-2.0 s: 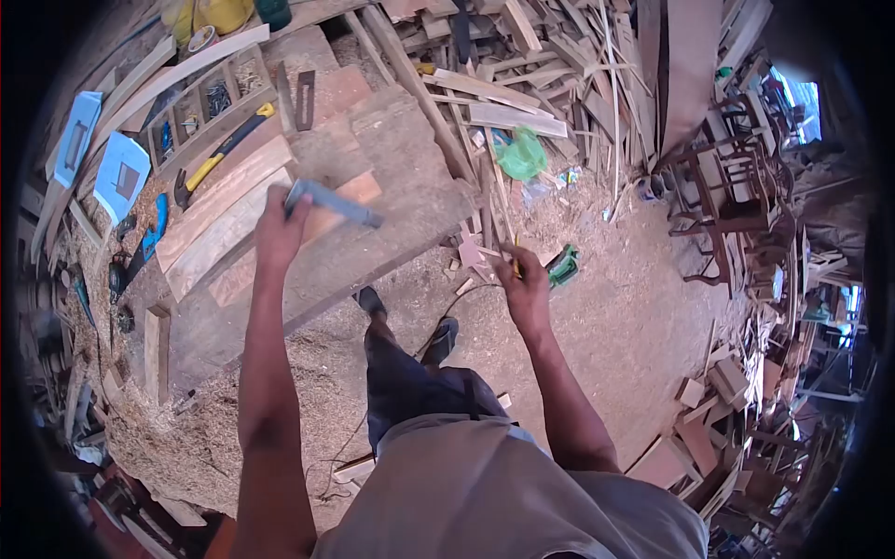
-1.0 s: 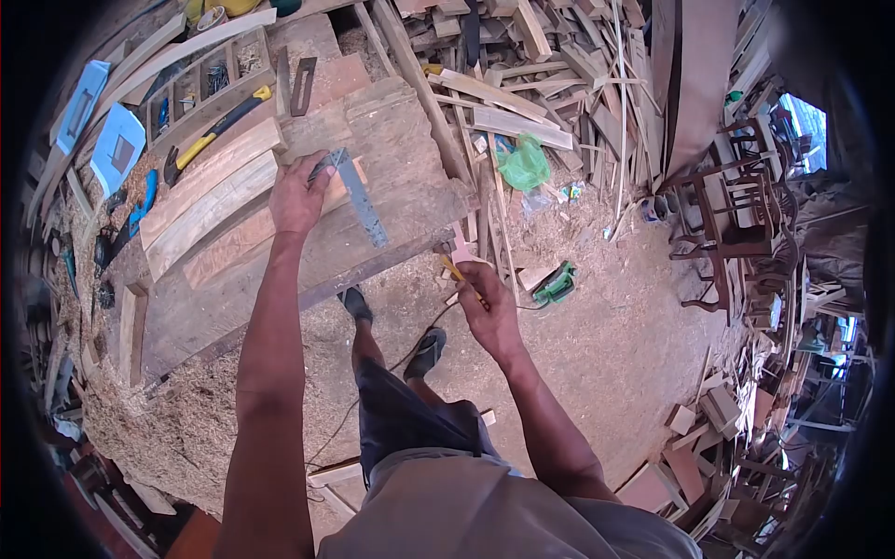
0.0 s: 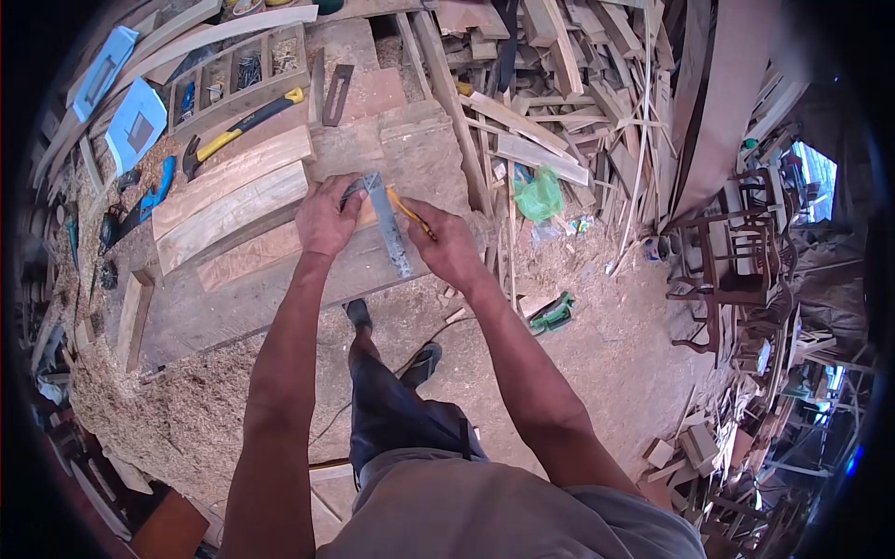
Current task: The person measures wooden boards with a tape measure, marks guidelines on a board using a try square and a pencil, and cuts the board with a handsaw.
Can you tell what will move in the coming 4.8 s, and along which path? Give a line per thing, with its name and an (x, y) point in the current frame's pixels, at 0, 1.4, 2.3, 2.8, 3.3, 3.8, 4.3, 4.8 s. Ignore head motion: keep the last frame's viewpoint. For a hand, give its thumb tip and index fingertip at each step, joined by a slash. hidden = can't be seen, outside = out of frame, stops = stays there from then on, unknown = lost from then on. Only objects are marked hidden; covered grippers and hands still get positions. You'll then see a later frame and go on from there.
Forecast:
metal try square: (385, 217) (182, 269) (379, 201) (379, 194) stops
yellow pencil: (410, 214) (426, 184) (427, 206) (429, 199) (431, 198) (432, 198) (433, 199) (404, 174)
thick wooden board with orange grain: (282, 245) (306, 228) (291, 202) (298, 181) (300, 184) (300, 189) (299, 194) (293, 207)
left hand: (361, 194)/(356, 177) (213, 295)/(218, 304) (363, 184)/(362, 162) stops
right hand: (409, 225)/(405, 202) (400, 202)/(409, 192) (389, 218)/(394, 218) (387, 210)/(392, 211) (390, 212)/(393, 213) (391, 212)/(393, 212) (392, 213)/(393, 216) (417, 189)/(423, 165)

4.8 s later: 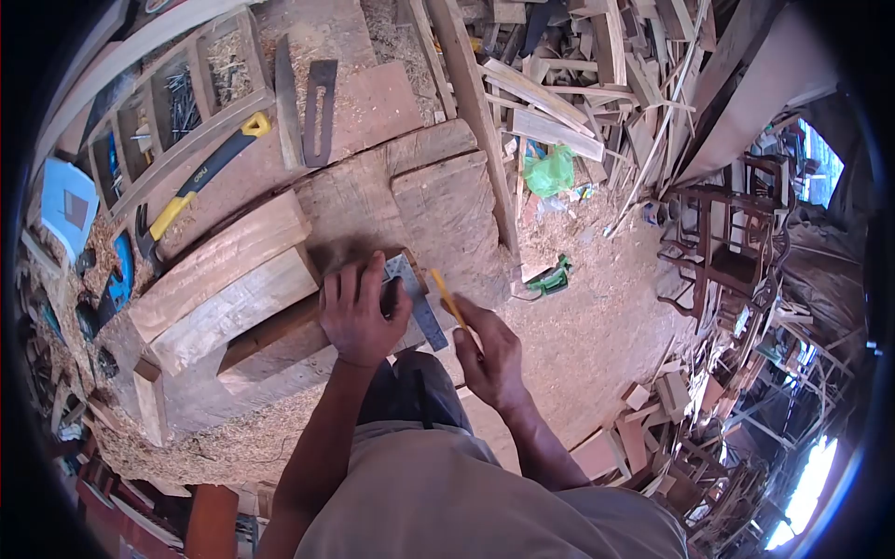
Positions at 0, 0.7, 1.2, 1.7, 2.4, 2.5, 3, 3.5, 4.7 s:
metal try square: (417, 298) (431, 331) (415, 337) (173, 290) (173, 299) stops
yellow pencil: (447, 298) (556, 394) outside outside hidden hidden hidden hidden hidden
thick wooden board with orange grain: (310, 333) (320, 365) (326, 362) (326, 362) (326, 362) (326, 362) (326, 362) (326, 362) (341, 327)
blue-handled handsaw: (108, 305) (108, 305) (108, 305) (108, 305) (107, 307) (109, 303) (97, 319) (161, 447) (531, 384)
left hand: (394, 284)/(379, 254) (409, 310)/(393, 288) (381, 333)/(362, 318) (174, 307)/(164, 306) (121, 278)/(113, 272) (134, 259)/(124, 251) (107, 294)/(102, 284) (227, 550)/(194, 532) (365, 341)/(332, 296)
right hand: (467, 323)/(472, 286) (564, 426)/(558, 399) outside outside unknown

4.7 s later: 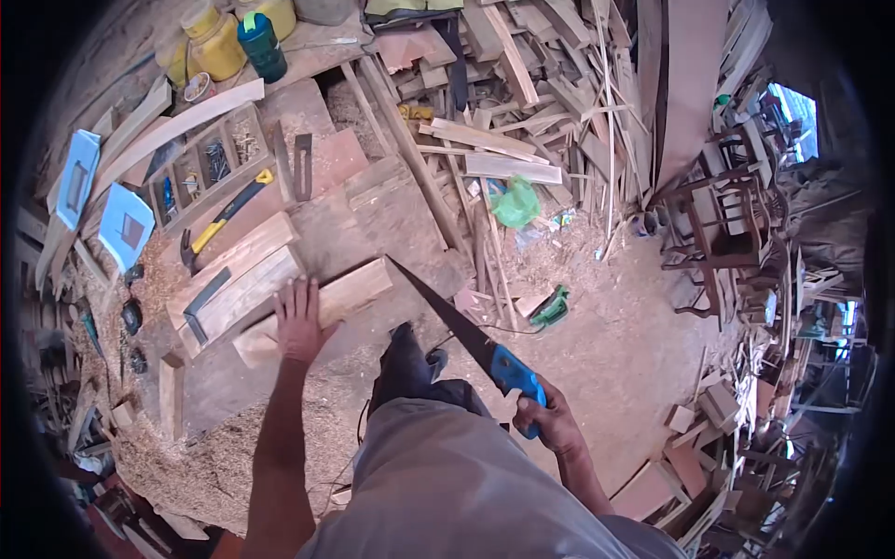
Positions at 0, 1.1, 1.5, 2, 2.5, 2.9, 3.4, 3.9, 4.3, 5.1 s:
thick wooden board with orange grain: (320, 309) (370, 221) (368, 224) (365, 223) stops
blue-handled handsaw: (467, 333) (487, 208) (477, 201) (480, 210) (474, 202) (489, 221) (481, 215) (475, 208) (443, 157) (458, 193)
left hand: (340, 324)/(311, 279) (389, 235)/(369, 188) (421, 169)/(395, 171) (424, 169)/(393, 170) (425, 169)/(392, 172) (424, 169)/(393, 173) (425, 170)/(392, 171) (408, 165)/(393, 174) stops
right hand: (522, 407)/(515, 386) (520, 255)/(517, 238) (511, 245)/(506, 228) (525, 255)/(514, 243) (517, 248)/(508, 235) (541, 273)/(527, 261) (528, 262)/(519, 251) (517, 251)/(509, 245) (478, 197)/(472, 192) (497, 238)/(493, 227)

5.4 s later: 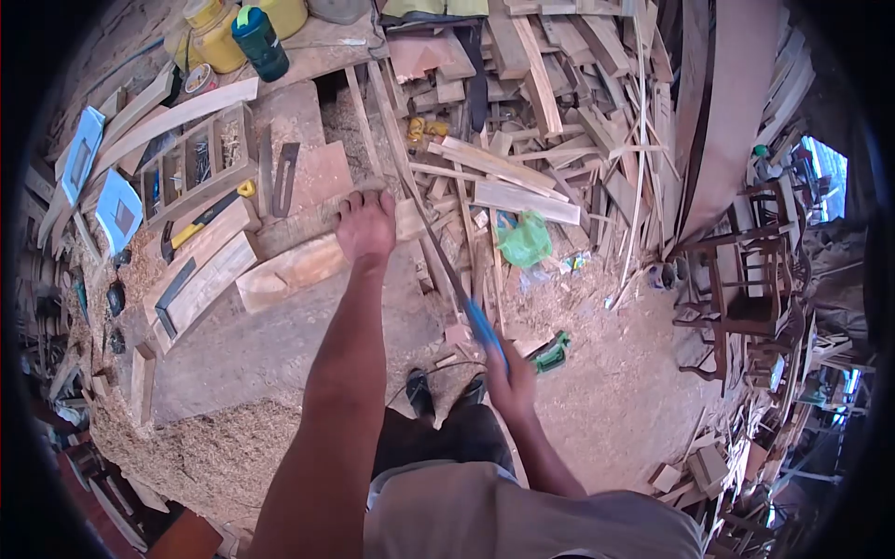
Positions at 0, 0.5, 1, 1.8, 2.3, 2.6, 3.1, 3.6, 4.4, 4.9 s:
blue-handled handsaw: (454, 281) (459, 287) (460, 299) (435, 244) (427, 215) (427, 219) (420, 220) (459, 330) (418, 213) (420, 216)
left hand: (386, 194)/(372, 200) (388, 193)/(373, 198) (386, 193)/(372, 200) (386, 192)/(370, 199) (388, 191)/(370, 199) (388, 190)/(371, 198) (396, 251)/(380, 197) stops
right hand: (493, 348)/(491, 329) (493, 349)/(489, 330) (493, 363)/(493, 344) (461, 307)/(463, 290) (448, 275)/(450, 261) (448, 283)/(449, 265) (434, 285)/(441, 263) (486, 402)/(487, 375) (443, 279)/(443, 268) (448, 285)/(447, 272)

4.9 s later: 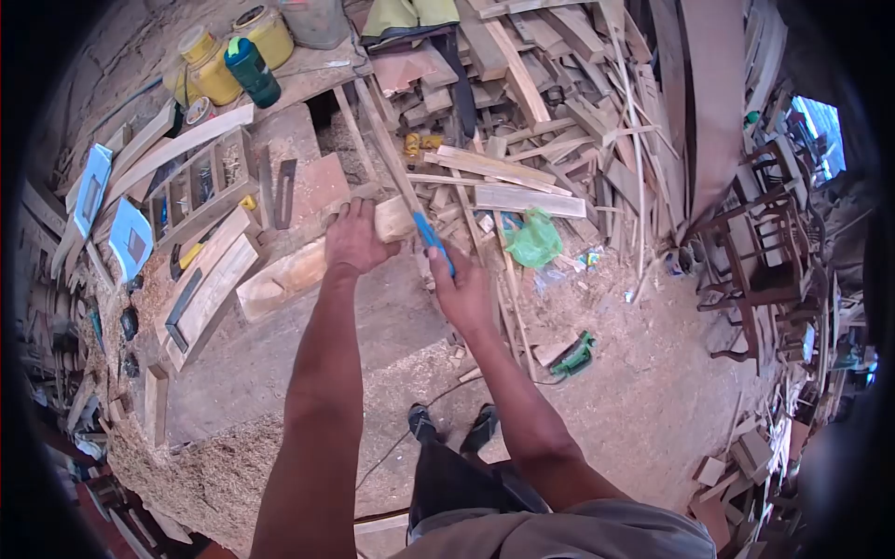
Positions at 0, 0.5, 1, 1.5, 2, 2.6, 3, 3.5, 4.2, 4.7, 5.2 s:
blue-handled handsaw: (408, 197) (415, 209) (414, 209) (419, 214) (418, 212) (447, 279) (411, 207) (409, 202) (465, 316) stops
right hand: (443, 261)/(444, 253) (445, 270)/(448, 258) (442, 277)/(446, 262) (448, 284)/(453, 268) (449, 288)/(456, 270) (486, 348)/(486, 325) (450, 278)/(453, 279) (446, 269)/(452, 274) (504, 394)/(504, 370) stops

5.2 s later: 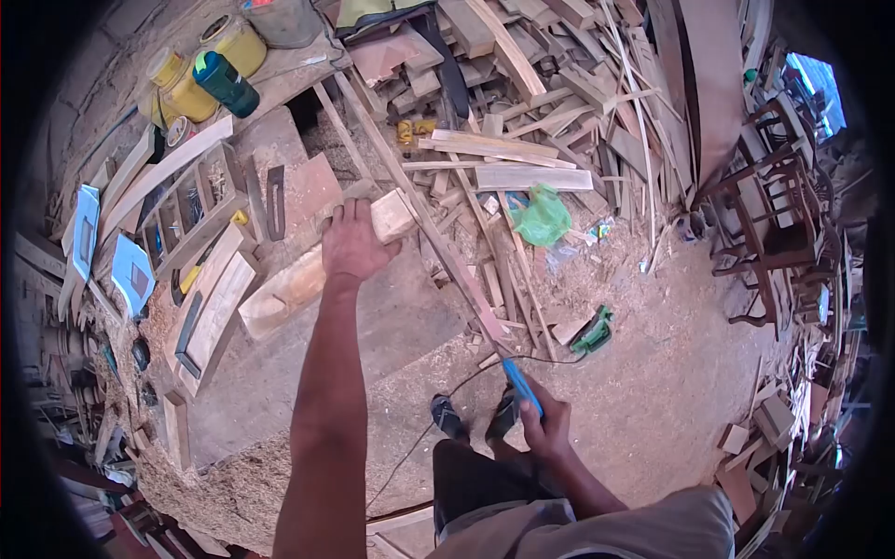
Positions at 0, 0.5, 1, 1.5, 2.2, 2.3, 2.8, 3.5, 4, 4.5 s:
blue-handled handsaw: (480, 320) (484, 319) (483, 320) (478, 318) (402, 192) (434, 242) (425, 234) (470, 304) stops
right hand: (522, 395)/(517, 371) (524, 397)/(524, 369) (522, 396)/(522, 366) (515, 382)/(514, 354) (438, 249)/(446, 241) (477, 310)/(479, 295) (473, 302)/(475, 291) (525, 378)/(517, 359) (517, 386)/(516, 362) (521, 388)/(520, 368)

